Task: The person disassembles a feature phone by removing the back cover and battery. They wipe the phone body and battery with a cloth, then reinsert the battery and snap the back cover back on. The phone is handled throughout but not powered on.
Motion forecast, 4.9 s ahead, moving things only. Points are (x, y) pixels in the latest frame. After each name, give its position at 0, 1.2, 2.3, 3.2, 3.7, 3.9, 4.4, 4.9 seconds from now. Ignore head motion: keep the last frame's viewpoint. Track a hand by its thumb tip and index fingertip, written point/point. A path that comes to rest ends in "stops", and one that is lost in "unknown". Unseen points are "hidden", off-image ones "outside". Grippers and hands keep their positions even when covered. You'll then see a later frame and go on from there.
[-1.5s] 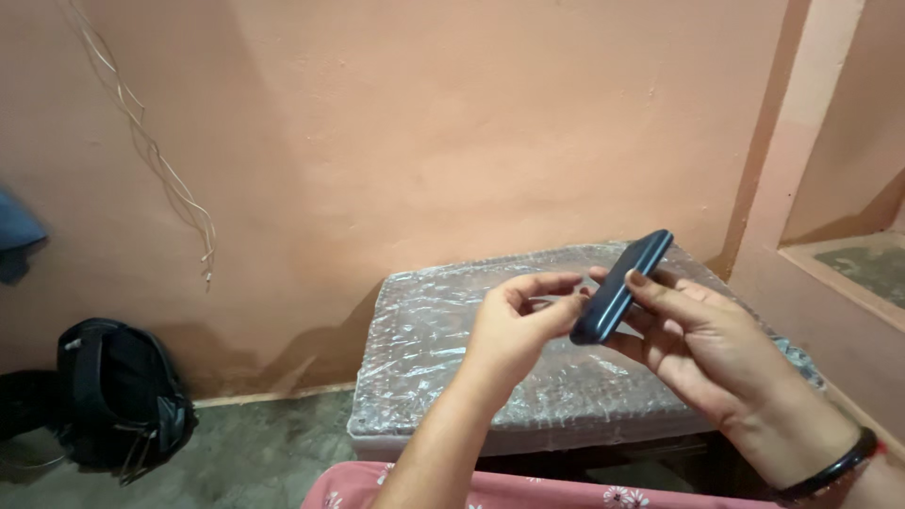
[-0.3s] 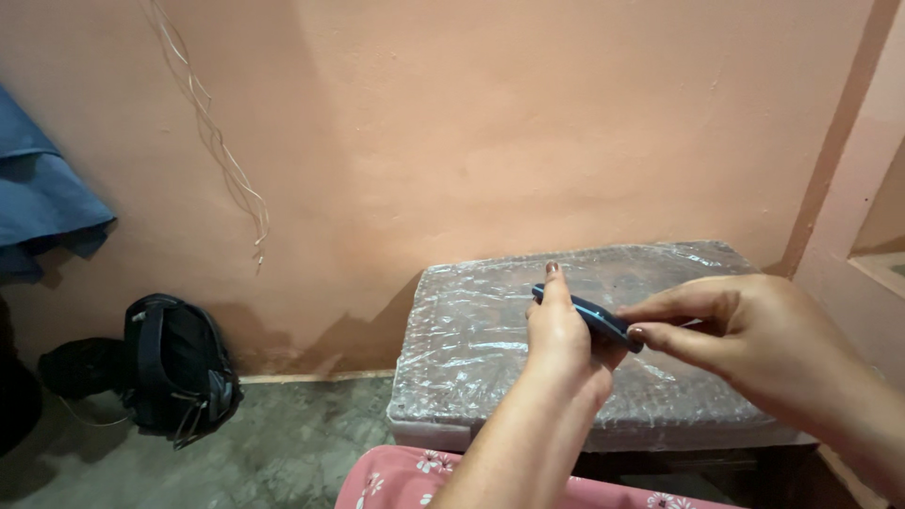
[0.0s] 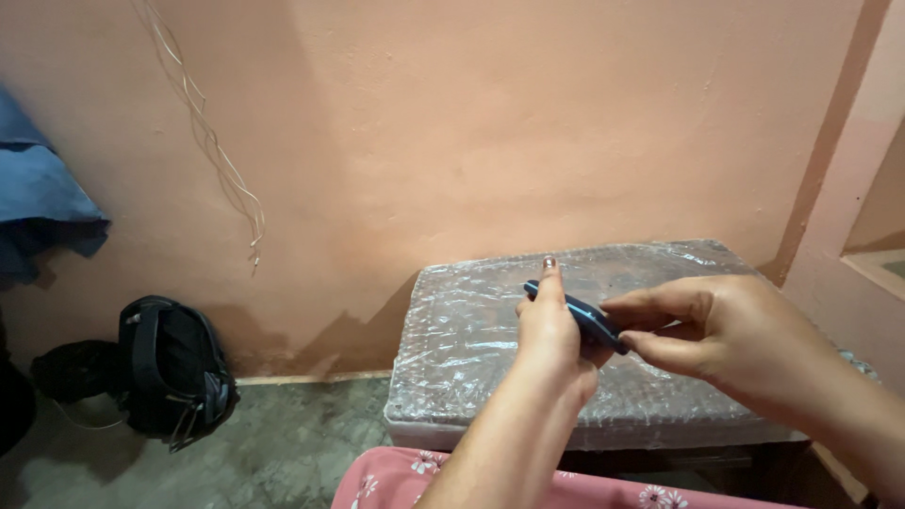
blue feature phone with red battery: (584, 320) (570, 308) (574, 303) (581, 293) (603, 306) (606, 309) (601, 317) (570, 304)
dark blue phone back cover: (587, 315) (572, 304) (580, 300) (587, 293) (608, 306) (610, 309) (605, 316) (577, 302)
left hand: (545, 263)/(546, 287) (541, 256)/(536, 281) (547, 247)/(553, 256) (570, 234)/(565, 239) (623, 259)/(601, 232) (591, 248)/(606, 237) (581, 255)/(590, 242) (531, 249)/(561, 238)
right hand: (627, 335)/(603, 306) (612, 338)/(600, 298) (612, 350)/(594, 309) (607, 340)/(591, 304) (617, 343)/(604, 328) (621, 343)/(606, 335) (609, 345)/(590, 341) (608, 351)/(594, 325)

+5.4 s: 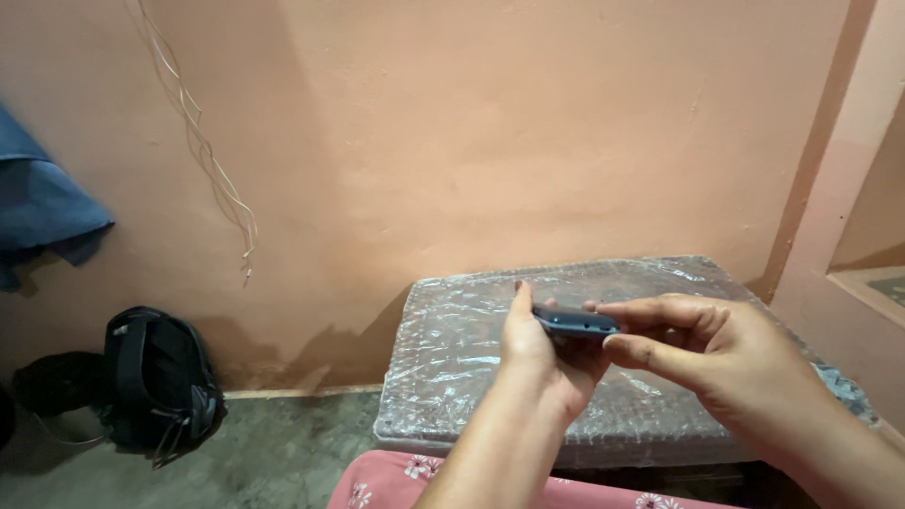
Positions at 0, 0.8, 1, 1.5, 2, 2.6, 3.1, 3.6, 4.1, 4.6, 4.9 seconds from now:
blue feature phone with red battery: (574, 324) (580, 341) (586, 349) (592, 358) (590, 357) (585, 349) (573, 353) (577, 350) (566, 338) (610, 351) (640, 344)
dark blue phone back cover: (575, 317) (583, 334) (588, 344) (595, 354) (593, 351) (588, 342) (575, 347) (580, 344) (567, 332) (610, 346) (640, 339)
left hand: (512, 289)/(557, 298) (537, 286)/(579, 319) (547, 286)/(587, 326) (554, 292)/(582, 330) (551, 298)/(588, 334) (550, 296)/(592, 331) (538, 293)/(565, 327) (545, 293)/(570, 329) (519, 299)/(550, 315) (562, 305)/(584, 333) (631, 333)/(629, 310)
right hand: (622, 345)/(610, 322) (616, 349)/(609, 333) (618, 362)/(613, 343) (634, 369)/(609, 349) (634, 373)/(602, 340) (599, 371)/(603, 322) (610, 382)/(591, 349) (589, 374)/(598, 343) (608, 346)/(599, 321) (633, 323)/(585, 339) (657, 306)/(617, 316)

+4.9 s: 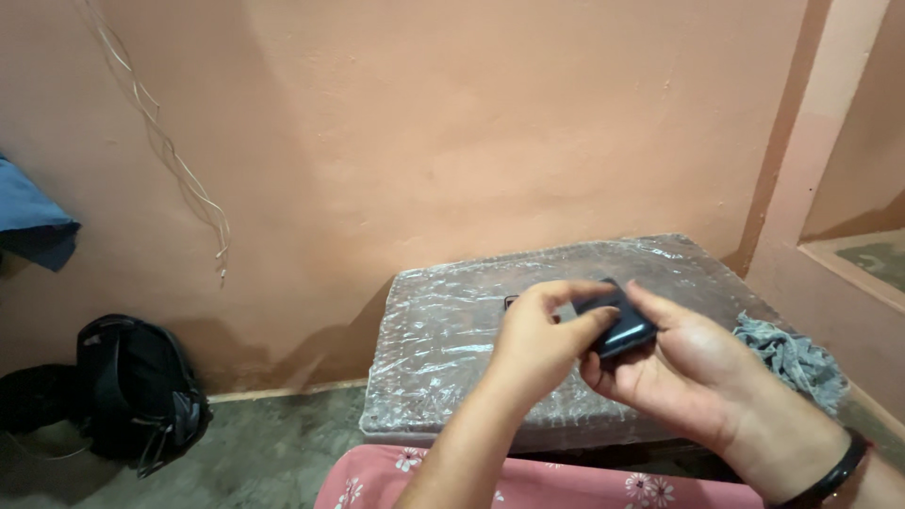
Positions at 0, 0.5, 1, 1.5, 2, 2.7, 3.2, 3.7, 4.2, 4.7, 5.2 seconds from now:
blue feature phone with red battery: (618, 324) (628, 317) (640, 314) (640, 325) (648, 312) (647, 316) (649, 311) (667, 297) (662, 285) (652, 281) (656, 272)
dark blue phone back cover: (618, 320) (628, 312) (640, 309) (640, 322) (649, 308) (647, 309) (648, 307) (667, 294) (662, 283) (651, 278) (654, 269)
left hand: (609, 313)/(606, 290) (645, 349)/(633, 300) (644, 349)/(637, 309) (628, 332)/(635, 304) (639, 336)/(640, 308) (619, 325)/(635, 300) (628, 320)/(638, 301) (630, 321)/(640, 289) (622, 315)/(625, 286) (620, 311)/(628, 280) (617, 306)/(618, 275)
right hand: (634, 285)/(595, 298) (648, 290)/(605, 308) (654, 285)/(609, 310) (652, 294)/(621, 304) (672, 291)/(627, 299) (671, 264)/(647, 299) (663, 266)/(645, 301) (661, 273)/(651, 282) (658, 276)/(670, 261) (658, 264)/(660, 262) (655, 268)/(665, 249)

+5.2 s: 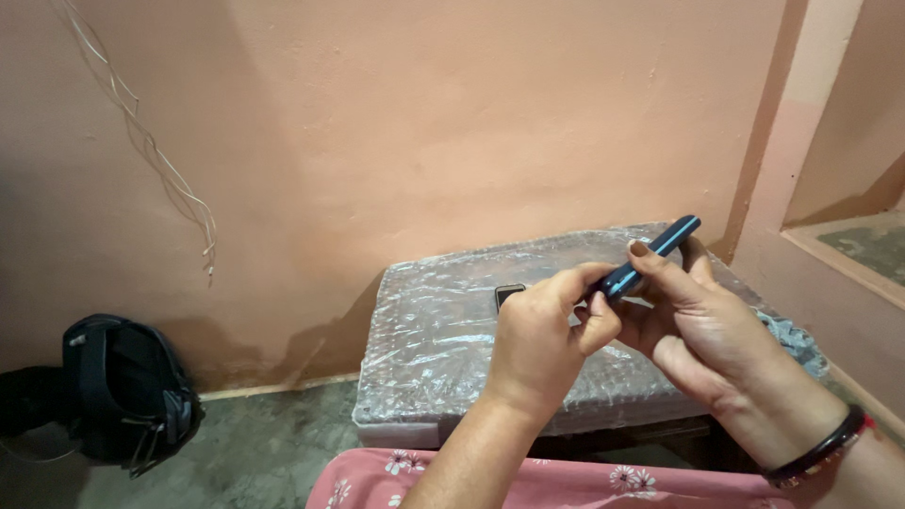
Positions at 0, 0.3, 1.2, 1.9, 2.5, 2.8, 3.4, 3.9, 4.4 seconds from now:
blue feature phone with red battery: (645, 259) (658, 254) (643, 256) (631, 265) (625, 267) (620, 275) (632, 286) (626, 275) (578, 305)
dark blue phone back cover: (643, 256) (655, 251) (640, 253) (628, 262) (624, 264) (617, 272) (629, 283) (626, 270) (582, 302)
left hand: (606, 295)/(607, 263) (611, 306)/(622, 272) (594, 302)/(607, 270) (614, 313)/(607, 287) (609, 312)/(606, 284) (617, 318)/(610, 278) (607, 305)/(615, 274) (588, 296)/(588, 264) (532, 255)/(547, 242)
right hand: (644, 255)/(654, 236) (651, 257)/(676, 221) (650, 257)/(678, 206) (626, 290)/(641, 212) (617, 291)/(634, 205) (615, 298)/(620, 207) (638, 284)/(649, 232) (656, 269)/(635, 274) (587, 300)/(568, 283)

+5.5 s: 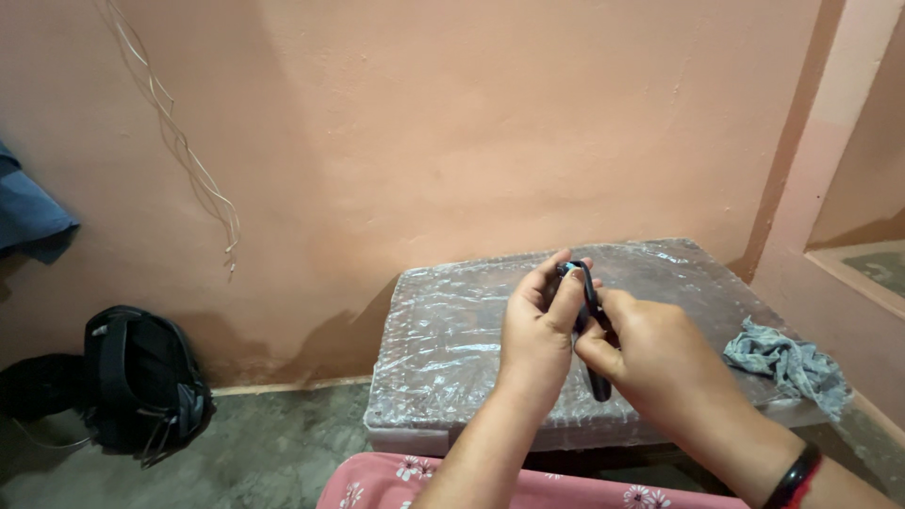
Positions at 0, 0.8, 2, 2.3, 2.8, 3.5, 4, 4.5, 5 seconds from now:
blue feature phone with red battery: (587, 325) (578, 319) (575, 330) (576, 326) (573, 311) (550, 312) (556, 305) (551, 324) (544, 327)
dark blue phone back cover: (593, 320) (587, 317) (581, 324) (602, 293) (639, 258) (655, 264) (643, 275) (622, 306) (611, 340)
left hand: (575, 274)/(572, 253) (549, 279)/(622, 302) (573, 254)/(597, 293) (562, 250)/(595, 280) (567, 274)/(605, 274) (548, 282)/(571, 276) (540, 278)/(569, 271) (543, 299)/(561, 295) (541, 314)/(548, 302)
right hand: (572, 330)/(590, 308) (590, 355)/(572, 293) (613, 362)/(578, 304) (621, 332)/(595, 268) (665, 263)/(659, 245) (684, 266)/(673, 266) (668, 278)/(664, 275) (657, 322)/(651, 326) (639, 355)/(634, 357)

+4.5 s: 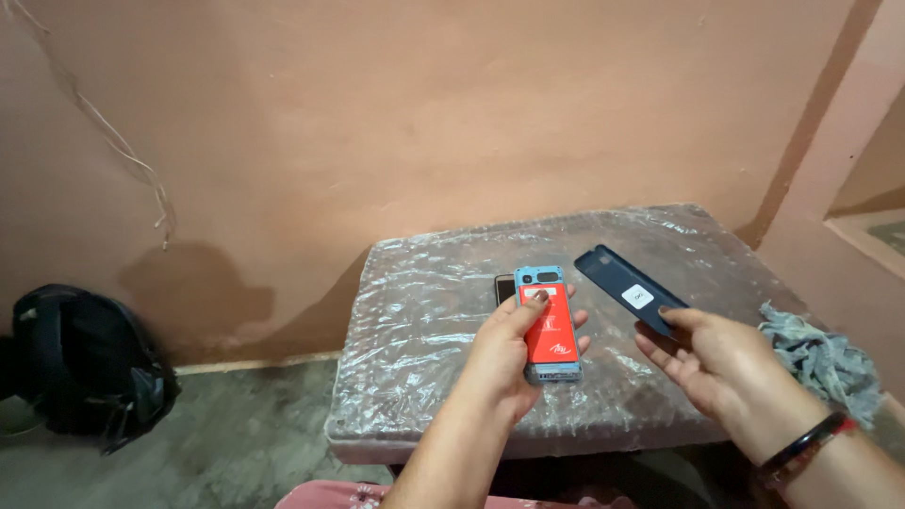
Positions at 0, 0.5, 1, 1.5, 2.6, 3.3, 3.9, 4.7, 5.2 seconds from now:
blue feature phone with red battery: (547, 324) (538, 318) (539, 324) (546, 316) (580, 280) (584, 249) (588, 276) (577, 288) (585, 287)
dark blue phone back cover: (631, 291) (613, 321) (619, 341) (626, 326) (629, 354) stops
left hand: (538, 294)/(560, 287) (534, 303)/(543, 288) (528, 308)/(539, 299) (524, 293)/(549, 292) (549, 246)/(588, 248) (533, 210)/(588, 197) (570, 260)/(573, 215) (544, 259)/(565, 227) (565, 266)/(571, 225)
right hand: (673, 314)/(665, 317) (644, 341)/(638, 343) (632, 357)/(635, 353) (632, 340)/(649, 337) (589, 260)/(592, 247) (586, 287)/(597, 184) (601, 303)/(598, 272) (583, 323)/(581, 254) (587, 314)/(599, 280)

